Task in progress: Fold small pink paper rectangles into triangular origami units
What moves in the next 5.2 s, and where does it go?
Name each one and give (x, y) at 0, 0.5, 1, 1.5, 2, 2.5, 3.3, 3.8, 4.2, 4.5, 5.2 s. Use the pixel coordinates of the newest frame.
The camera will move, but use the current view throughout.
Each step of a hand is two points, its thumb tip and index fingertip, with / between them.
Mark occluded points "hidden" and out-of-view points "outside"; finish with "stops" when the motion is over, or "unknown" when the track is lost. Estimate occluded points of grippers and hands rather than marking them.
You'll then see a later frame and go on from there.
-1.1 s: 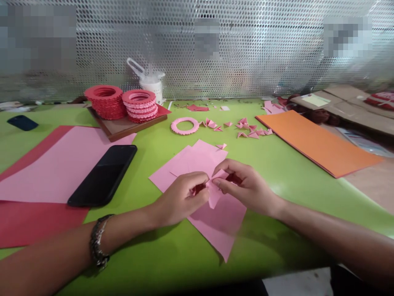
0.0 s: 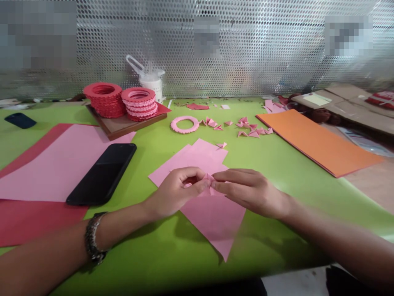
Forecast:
small pink origami piece: (209, 183) (214, 189) (214, 189) (209, 187) (206, 183) (207, 179) (203, 177) stops
left hand: (212, 182)/(208, 193) (212, 187)/(210, 196) (213, 187)/(206, 198) (209, 183)/(206, 200) (206, 176)/(203, 191) (207, 180)/(203, 202) (209, 182)/(208, 195) (209, 183)/(208, 195) (211, 183)/(208, 195) (209, 179)/(207, 193) (210, 175)/(202, 192)
right hand: (224, 188)/(215, 194) (212, 181)/(213, 188) (212, 187)/(217, 193) (211, 186)/(215, 194) (214, 200)/(208, 185) (214, 179)/(214, 182) (218, 175)/(213, 179) (213, 179)/(211, 182) (213, 178)/(214, 178) (216, 179)/(221, 178) (222, 192)/(216, 201)

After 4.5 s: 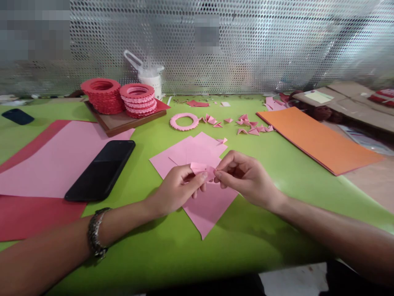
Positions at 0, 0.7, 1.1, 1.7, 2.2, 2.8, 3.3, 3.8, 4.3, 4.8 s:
small pink origami piece: (203, 171) (203, 173) (204, 173) (205, 176) (209, 186) (208, 178) (205, 178) (205, 180) (206, 179) (208, 182)
left hand: (208, 176)/(206, 189) (208, 172)/(200, 188) (209, 177)/(204, 190) (210, 183)/(209, 195) (210, 194)/(199, 203) (208, 176)/(207, 185) (207, 176)/(203, 185) (210, 179)/(206, 190) (210, 176)/(203, 191) (211, 176)/(206, 193)
right hand: (215, 175)/(219, 175) (220, 189)/(214, 198) (214, 182)/(215, 188) (210, 188)/(216, 197) (214, 191)/(215, 177) (211, 183)/(212, 178) (217, 188)/(214, 179) (211, 186)/(213, 182) (214, 183)/(216, 178) (216, 190)/(211, 193)

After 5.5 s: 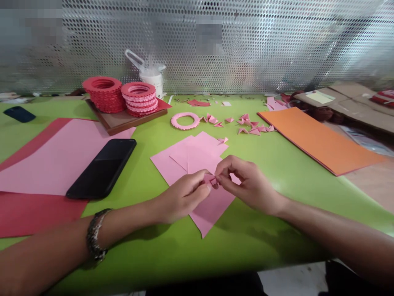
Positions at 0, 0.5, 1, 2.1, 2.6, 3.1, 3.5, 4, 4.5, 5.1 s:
small pink origami piece: (211, 180) (210, 177) (210, 180) (216, 179) (213, 184) (217, 151) (221, 151) (227, 151) stops
pink paper rectangle: (203, 152) (203, 152) (203, 152) (203, 152) (203, 152) (202, 159) (203, 162) (208, 166) (205, 167) (212, 176)
left hand: (214, 186)/(211, 196) (212, 178)/(212, 191) (212, 177)/(215, 186) (212, 185)/(207, 198) (215, 192)/(206, 209) (201, 182)/(197, 152) (206, 190)/(206, 167) (205, 194)/(212, 174) (125, 158)/(132, 132) (215, 207)/(217, 157)
right hand: (218, 178)/(217, 179) (211, 180)/(213, 181) (212, 188)/(218, 190) (215, 183)/(216, 185) (219, 186)/(218, 194) (213, 169)/(210, 142) (212, 169)/(208, 151) (208, 193)/(200, 151) (209, 189)/(200, 158) (214, 176)/(207, 169)

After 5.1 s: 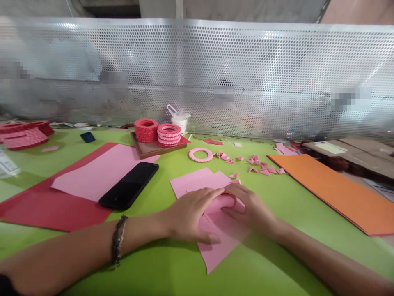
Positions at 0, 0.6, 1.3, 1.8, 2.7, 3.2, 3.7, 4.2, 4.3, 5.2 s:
left hand: (223, 237)/(226, 187) (218, 205)/(221, 193) (219, 191)/(217, 192) (219, 195)/(212, 204) (218, 195)/(213, 210) (217, 195)/(214, 211) (217, 195)/(212, 210) (217, 193)/(212, 209) (217, 193)/(212, 208) (220, 208)/(207, 222)
right hand: (223, 207)/(217, 198) (221, 208)/(215, 197) (222, 202)/(219, 207) (229, 196)/(227, 208) (231, 191)/(240, 211) (231, 191)/(243, 211) (230, 195)/(239, 215) (228, 196)/(243, 217) (229, 195)/(245, 216) (226, 208)/(239, 228)

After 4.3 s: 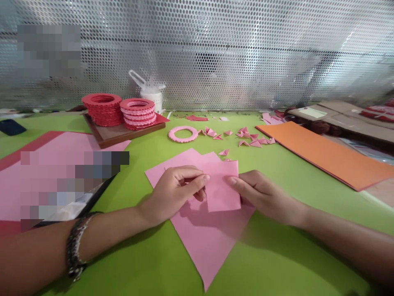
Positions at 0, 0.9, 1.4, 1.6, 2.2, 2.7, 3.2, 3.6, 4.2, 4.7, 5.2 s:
pink paper rectangle: (222, 186) (216, 196) (218, 194) (221, 196) (222, 210) (219, 208) (231, 179) (222, 177) (224, 179) (227, 183) (231, 184)
left hand: (208, 178)/(204, 200) (214, 198)/(198, 221) (213, 188)/(194, 203) (213, 191)/(201, 206) (214, 196)/(196, 211) (212, 194)/(211, 202) (189, 159)/(190, 166) (211, 176)/(194, 191) (212, 179)/(190, 187) (218, 191)/(212, 209) (219, 186)/(218, 179)
right hand: (224, 179)/(246, 201) (223, 197)/(241, 219) (227, 187)/(244, 203) (232, 182)/(236, 197) (244, 183)/(247, 193) (224, 196)/(226, 205) (241, 168)/(247, 185) (231, 183)/(229, 165) (246, 160)/(255, 179) (226, 197)/(215, 169) (229, 188)/(231, 199)

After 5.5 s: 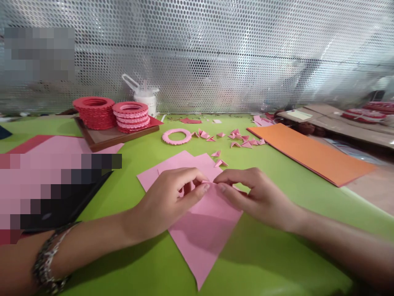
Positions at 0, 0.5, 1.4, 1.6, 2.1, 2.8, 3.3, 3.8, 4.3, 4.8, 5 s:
pink paper rectangle: (215, 195) (216, 203) (212, 197) (213, 196) (216, 195) (207, 195) (213, 187) (213, 201) (211, 201) (206, 177) (206, 176)
left hand: (208, 185)/(208, 195) (206, 191)/(195, 217) (192, 180)/(184, 193) (205, 187)/(196, 188) (196, 185)/(184, 202) (214, 195)/(180, 194) (204, 176)/(212, 179) (204, 178)/(209, 188) (199, 172)/(190, 191) (197, 166)/(172, 180) (196, 163)/(175, 179)
right hand: (219, 190)/(216, 200) (236, 185)/(236, 196) (222, 186)/(223, 196) (221, 184)/(221, 193) (235, 170)/(232, 174) (216, 205)/(213, 170) (226, 179)/(223, 189) (230, 176)/(253, 198) (227, 179)/(256, 196) (229, 167)/(246, 190) (230, 165)/(244, 188)

